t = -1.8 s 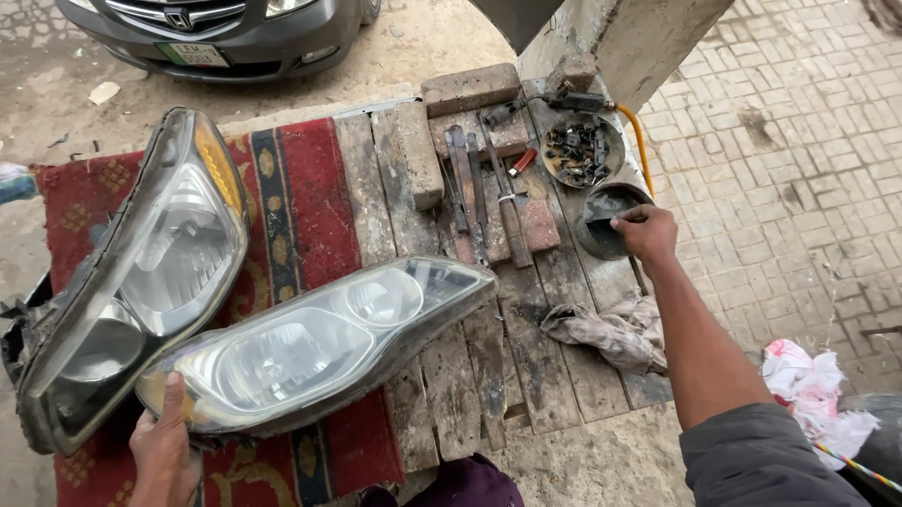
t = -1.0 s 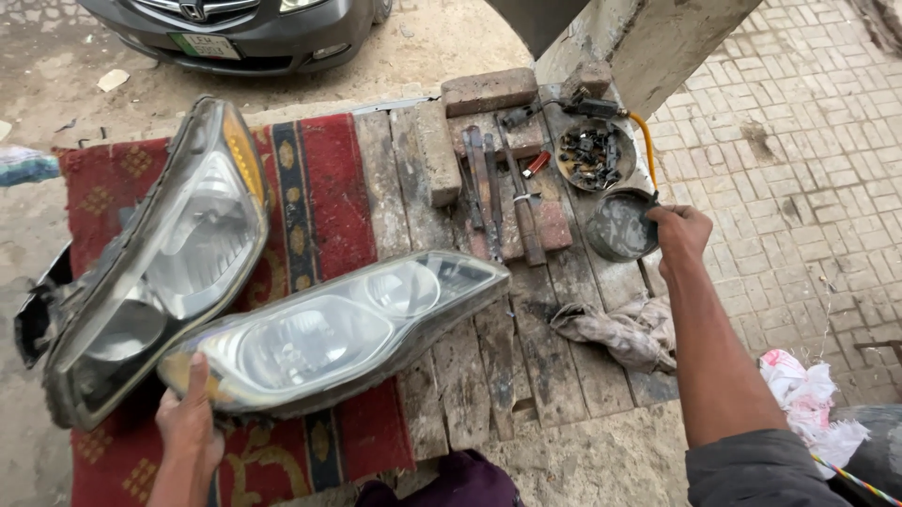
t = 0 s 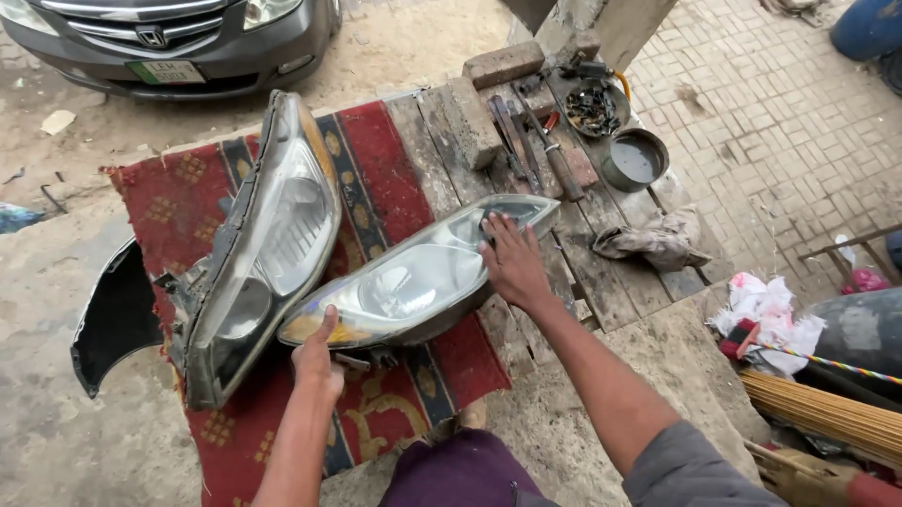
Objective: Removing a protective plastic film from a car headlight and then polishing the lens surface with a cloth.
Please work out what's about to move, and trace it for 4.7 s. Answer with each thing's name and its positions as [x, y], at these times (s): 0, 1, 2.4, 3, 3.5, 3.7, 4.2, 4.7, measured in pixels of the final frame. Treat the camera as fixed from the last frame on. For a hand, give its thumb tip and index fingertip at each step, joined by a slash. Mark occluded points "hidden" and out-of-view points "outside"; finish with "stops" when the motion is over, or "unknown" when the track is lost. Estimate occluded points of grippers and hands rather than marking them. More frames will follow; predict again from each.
small dark sandpaper piece: [492, 225] [451, 270] [503, 224] [459, 264] [504, 227] [446, 271] [504, 224] [475, 237]
left hand: [339, 298]/[321, 335] [329, 290]/[307, 320] [322, 300]/[296, 326] [321, 291]/[289, 323] [323, 288]/[290, 320] [318, 309]/[310, 315] [314, 308]/[304, 318] [316, 304]/[311, 310]
right hand: [480, 244]/[482, 222] [439, 303]/[428, 275] [497, 241]/[492, 218] [450, 293]/[437, 267] [487, 247]/[485, 222] [436, 306]/[427, 274] [492, 241]/[488, 218] [480, 264]/[463, 257]

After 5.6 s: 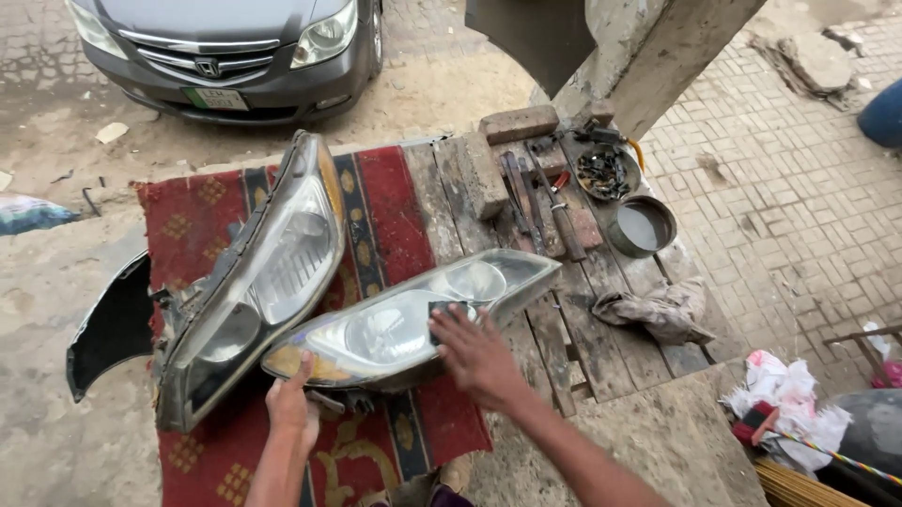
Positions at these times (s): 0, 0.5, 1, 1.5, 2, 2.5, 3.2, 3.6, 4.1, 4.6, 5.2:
small dark sandpaper piece: [447, 317] [497, 281] [534, 264] [466, 299] [491, 262] [485, 278] [539, 266] [522, 269] [413, 319] [416, 301] [415, 329]
right hand: [437, 352]/[429, 321] [499, 288]/[479, 292] [524, 266]/[518, 256] [453, 326]/[447, 299] [478, 269]/[473, 286] [487, 292]/[473, 299] [529, 271]/[525, 271] [510, 280]/[495, 263] [377, 354]/[395, 303] [391, 320]/[402, 287] [383, 372]/[399, 318]

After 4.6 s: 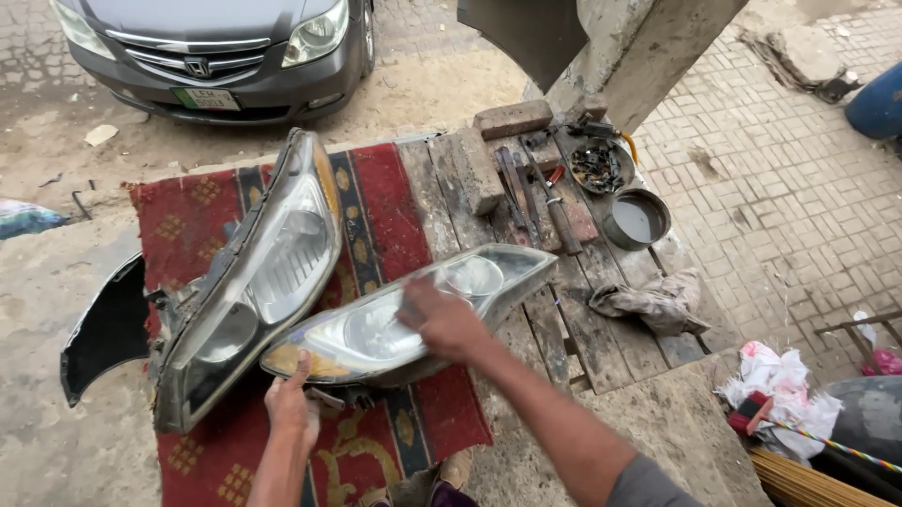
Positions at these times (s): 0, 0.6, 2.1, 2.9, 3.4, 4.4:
small dark sandpaper piece: [416, 296] [415, 323] [489, 284] [473, 287] [498, 254] [484, 281]
right hand: [391, 314]/[401, 282] [385, 365]/[399, 312] [472, 304]/[484, 271] [464, 304]/[459, 311] [476, 257]/[493, 237] [475, 290]/[470, 300]

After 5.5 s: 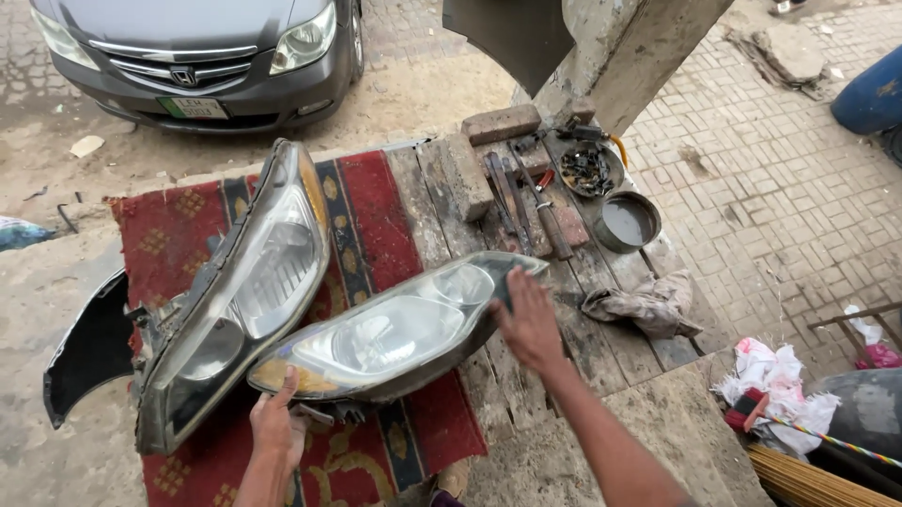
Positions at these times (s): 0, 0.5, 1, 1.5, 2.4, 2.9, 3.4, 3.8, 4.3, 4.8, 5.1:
small dark sandpaper piece: [513, 286] [530, 271] [529, 273] [526, 272] [489, 286] [501, 266] [447, 302] [443, 289] [496, 266] [493, 277] [519, 269]
right hand: [492, 302]/[513, 268] [509, 277]/[532, 256] [515, 280]/[529, 260] [510, 280]/[526, 259] [480, 302]/[477, 302] [481, 277]/[497, 254] [429, 329]/[442, 289] [422, 312]/[435, 277] [480, 274]/[487, 263] [487, 281]/[482, 285] [509, 270]/[516, 253]

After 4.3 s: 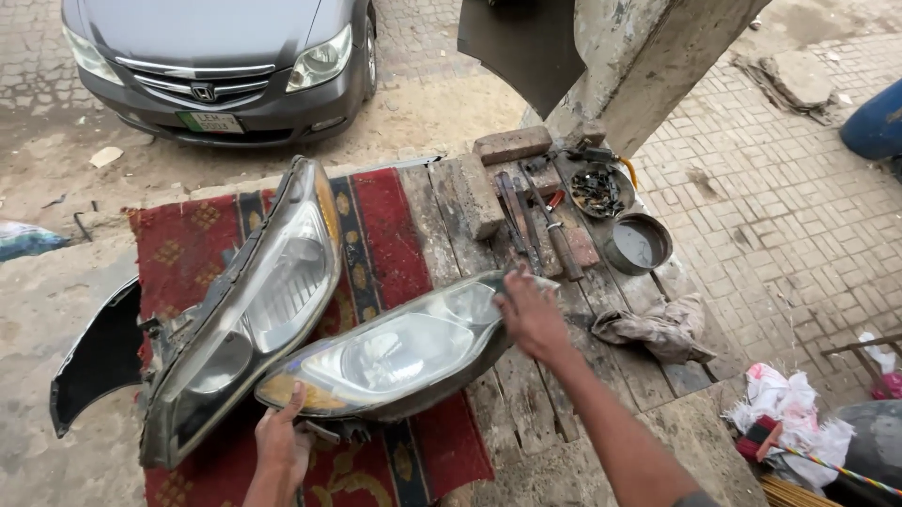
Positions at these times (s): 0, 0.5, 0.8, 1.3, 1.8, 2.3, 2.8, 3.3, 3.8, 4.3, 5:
small dark sandpaper piece: [509, 286] [506, 296] [532, 290] [504, 302] [479, 330] [529, 290] [496, 311] [508, 309] [524, 299] [487, 325] [503, 309]
left hand: [301, 385]/[298, 385] [299, 382]/[294, 379] [301, 384]/[295, 383] [298, 383]/[292, 383] [301, 384]/[296, 384] [301, 383]/[297, 384] [300, 383]/[298, 387] [299, 382]/[298, 385] [300, 383]/[297, 384] [303, 382]/[299, 384] [311, 375]/[277, 402]
right hand: [494, 294]/[500, 283] [499, 300]/[494, 305] [523, 290]/[529, 273] [484, 320]/[501, 288] [466, 364]/[477, 319] [514, 299]/[526, 276] [475, 331]/[492, 298] [497, 326]/[492, 326] [512, 309]/[520, 287] [474, 348]/[485, 311] [492, 321]/[498, 294]

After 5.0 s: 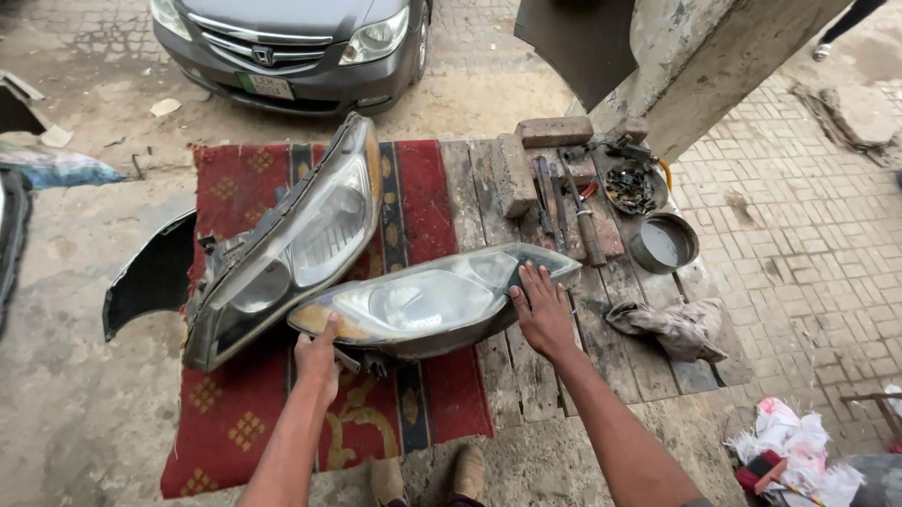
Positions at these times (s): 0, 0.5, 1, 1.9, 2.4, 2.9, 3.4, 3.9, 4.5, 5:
cloudy car headlight: [433, 303] [439, 303] [436, 302] [455, 299] stops
small dark sandpaper piece: [523, 279] [530, 280] [473, 300] [492, 302] [506, 288] [524, 287] [500, 302] [517, 305] [493, 298] [488, 310]
left hand: [342, 305]/[306, 328] [355, 317]/[309, 335] [353, 316]/[310, 335] [374, 304]/[336, 314] [378, 303]/[330, 316] [379, 309]/[331, 321] stops
right hand: [512, 287]/[520, 266] [519, 295]/[523, 270] [466, 333]/[460, 300] [482, 323]/[481, 294] [501, 311]/[496, 284] [516, 302]/[517, 280] [487, 317]/[490, 291] [512, 322]/[509, 294] [496, 314]/[482, 300] [492, 326]/[482, 298]

